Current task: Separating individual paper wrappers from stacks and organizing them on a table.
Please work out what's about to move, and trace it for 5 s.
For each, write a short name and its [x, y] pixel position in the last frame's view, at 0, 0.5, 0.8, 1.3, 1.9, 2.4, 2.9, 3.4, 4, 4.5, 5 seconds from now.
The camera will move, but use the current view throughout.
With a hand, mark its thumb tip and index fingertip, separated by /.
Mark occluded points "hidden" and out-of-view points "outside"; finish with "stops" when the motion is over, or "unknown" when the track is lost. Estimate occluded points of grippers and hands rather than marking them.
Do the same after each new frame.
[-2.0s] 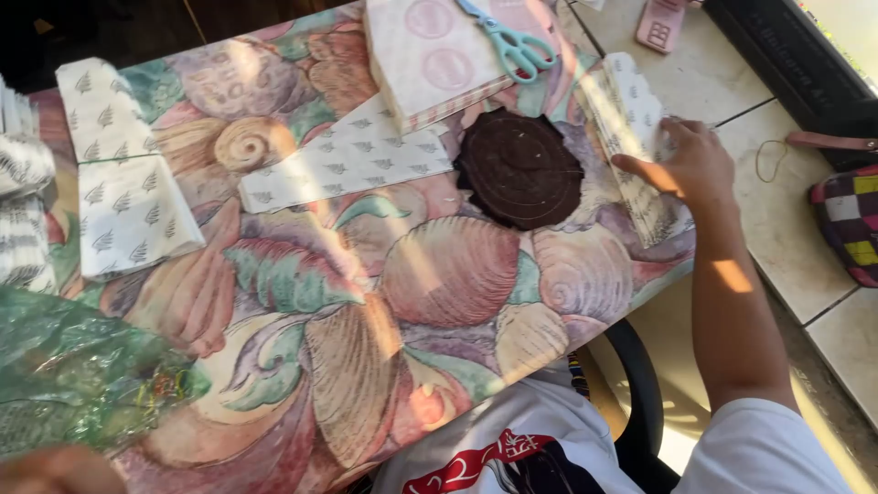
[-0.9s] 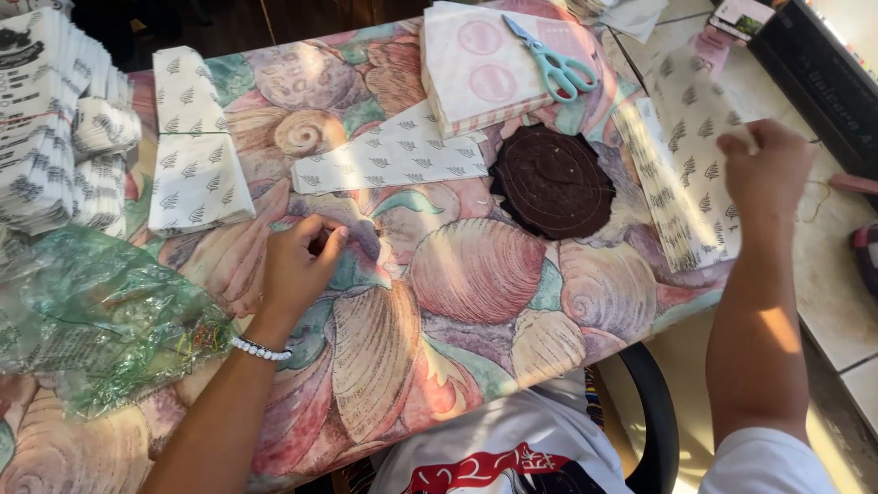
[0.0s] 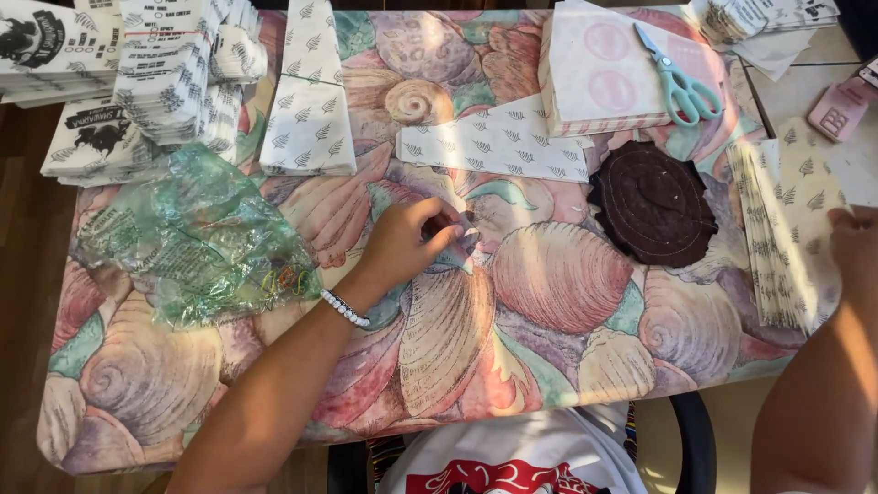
leaf-print paper wrapper: [812, 213] [554, 256] [539, 225] [525, 239] [521, 221] [545, 251] [657, 256] [713, 290] [567, 284] [548, 294] [548, 294]
leaf-print paper wrapper: hidden hidden hidden hidden hidden hidden hidden hidden hidden [801, 206] [555, 271]
left hand: [457, 229]/[455, 227] [480, 268]/[495, 241] [448, 235]/[460, 232] [469, 252]/[461, 223] [439, 222]/[424, 211] [450, 248]/[446, 229] [464, 290]/[452, 250] [465, 302]/[490, 263] [478, 309]/[530, 267] [489, 293]/[494, 253] [491, 268]/[502, 239]
right hand: [837, 204]/[841, 209] [539, 234]/[511, 195] [564, 267]/[539, 207] [572, 215]/[555, 205] [582, 213]/[587, 164] [637, 229]/[659, 234] [787, 263]/[772, 238] [815, 292]/[789, 266] [668, 323]/[665, 256] [820, 264]/[813, 262] [615, 297]/[610, 293]

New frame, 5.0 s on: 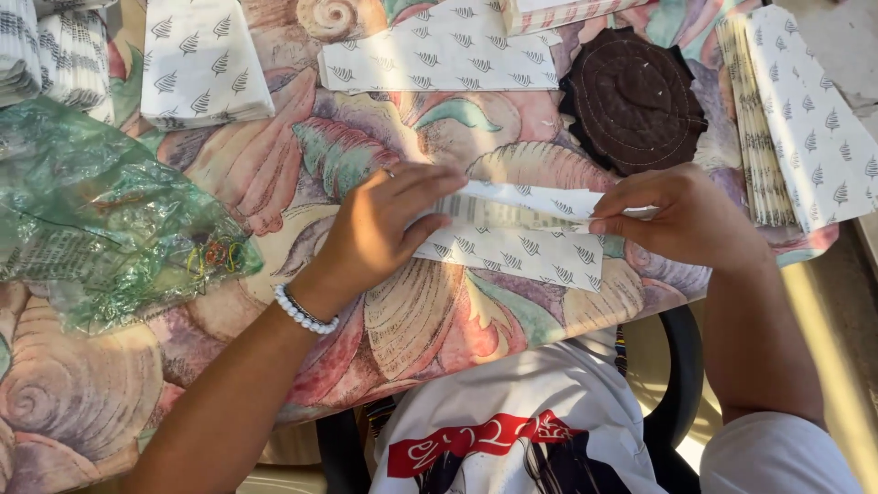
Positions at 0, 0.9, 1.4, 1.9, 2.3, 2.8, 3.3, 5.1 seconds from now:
leaf-print paper wrapper: [528, 209] [546, 205] [658, 224] [704, 225] [589, 214] [521, 248] [507, 230] hidden
left hand: [453, 216]/[460, 179] [426, 208]/[411, 184] [426, 281]/[409, 212] [425, 258]/[452, 213] [415, 260]/[408, 209] [453, 265]/[482, 214] [436, 209]/[453, 171] [404, 199]/[404, 196]
right hand: [597, 228]/[592, 223] [667, 178]/[686, 168] [794, 174]/[808, 178] [840, 187]/[864, 183] [759, 233]/[706, 197] [688, 222]/[706, 170] [769, 181]/[789, 179] unknown

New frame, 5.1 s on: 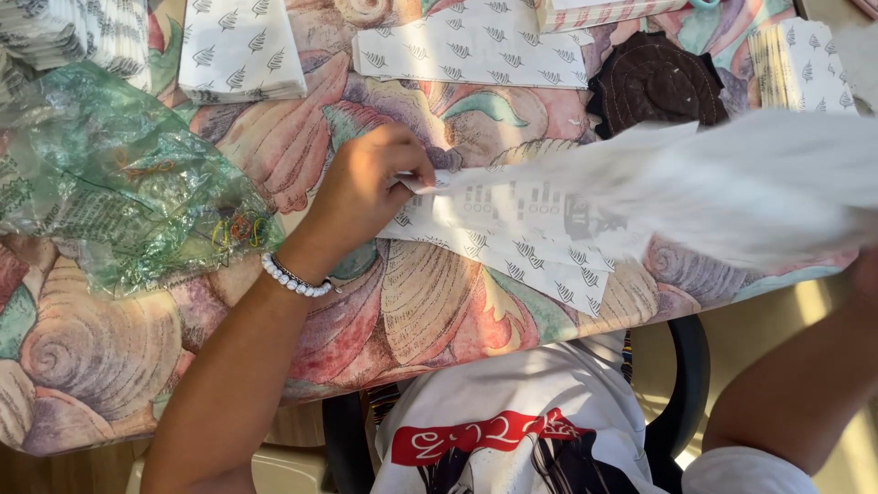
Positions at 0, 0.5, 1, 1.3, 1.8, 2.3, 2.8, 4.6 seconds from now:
leaf-print paper wrapper: hidden [583, 247] [714, 161] [547, 238] [566, 246] [566, 246] [566, 246] hidden
leaf-print paper wrapper: hidden hidden hidden hidden [828, 126] [826, 116] [570, 201] [640, 259]
left hand: [430, 188]/[430, 185] [458, 243]/[468, 144] [442, 252]/[439, 182] [471, 286]/[512, 202] [469, 264]/[490, 214] [473, 261]/[481, 198] [480, 220]/[490, 177] [408, 217]/[434, 203]

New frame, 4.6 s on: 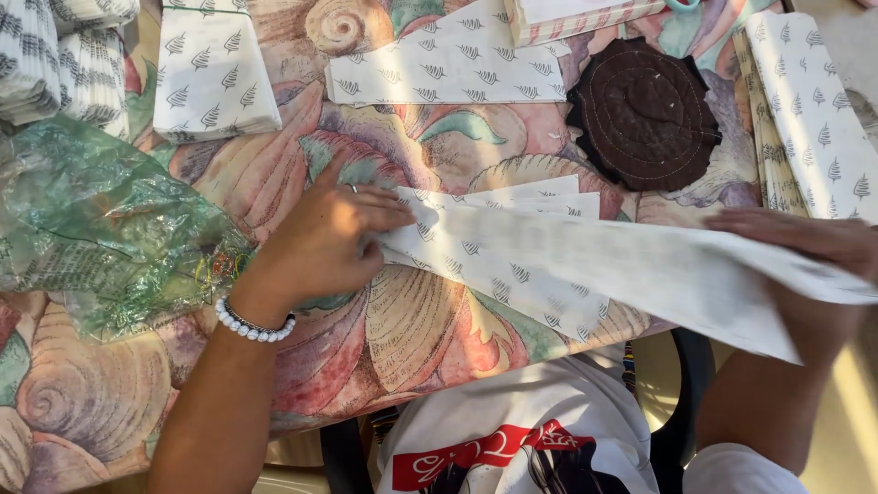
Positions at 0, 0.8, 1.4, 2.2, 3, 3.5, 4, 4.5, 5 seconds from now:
leaf-print paper wrapper: [631, 268] [753, 236] [535, 260] [531, 288] hidden hidden hidden hidden hidden
leaf-print paper wrapper: hidden hidden hidden [526, 225] [564, 231] [660, 256] [573, 255] [765, 233] [521, 249]
left hand: [388, 241]/[414, 226] [434, 267]/[448, 236] [459, 313]/[496, 235] [458, 269]/[445, 174] [430, 224]/[414, 203] [379, 236]/[403, 229] [405, 227]/[400, 157] [423, 276]/[432, 237] [457, 307]/[491, 241]
right hand: [801, 282]/[738, 231] [769, 270]/[687, 234] [697, 239]/[730, 160] [626, 239]/[638, 228] [679, 210]/[703, 190] [838, 222]/[858, 167] [661, 237]/[665, 227] [764, 276]/[736, 232] [618, 306]/[575, 253]

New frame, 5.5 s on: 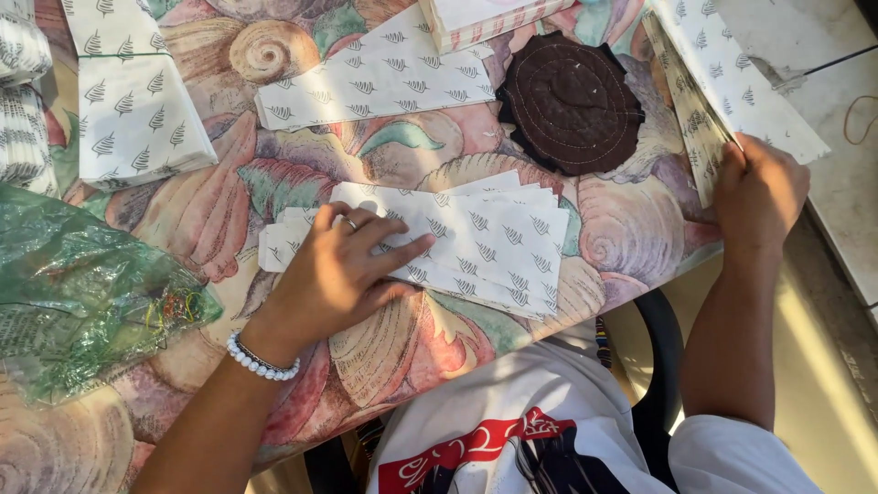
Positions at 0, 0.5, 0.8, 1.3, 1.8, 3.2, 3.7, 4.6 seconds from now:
leaf-print paper wrapper: [734, 80] [498, 178] [455, 249] [506, 226] hidden [663, 134] [481, 243] [465, 252]
left hand: [416, 293]/[427, 238] [371, 259]/[322, 155] [370, 225]/[368, 216] [370, 229]/[358, 221] [345, 243]/[373, 225] [352, 237]/[382, 234] [412, 326]/[417, 191] [398, 295]/[398, 205]
right hand: [739, 156]/[753, 181] [595, 208]/[617, 180] [595, 265]/[584, 148] [618, 195]/[630, 154] unknown

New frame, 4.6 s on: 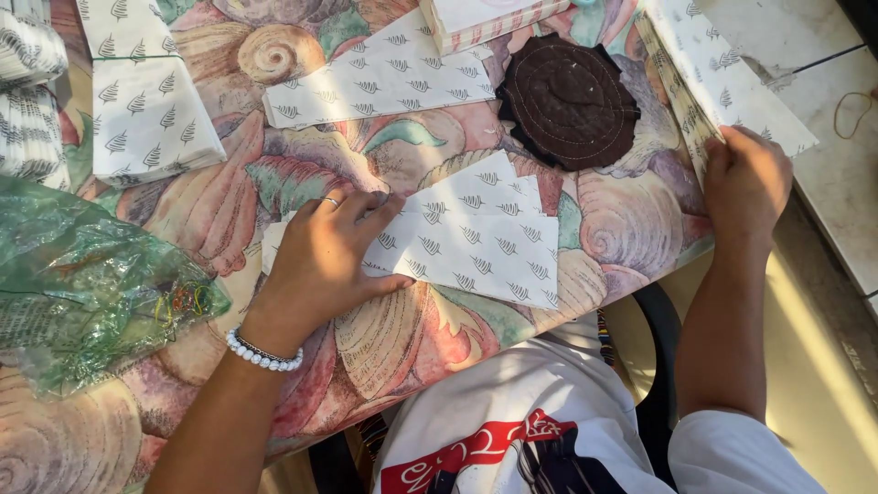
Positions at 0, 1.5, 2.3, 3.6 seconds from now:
leaf-print paper wrapper: [720, 75] [478, 210] [529, 220] [466, 243]
left hand: [400, 285]/[400, 194] [363, 213]/[352, 204] [356, 268]/[315, 139] [403, 251]/[403, 220]
right hand: [718, 140]/[721, 128] [590, 177]/[610, 164] [647, 185]/[680, 177] [717, 134]/[714, 146]

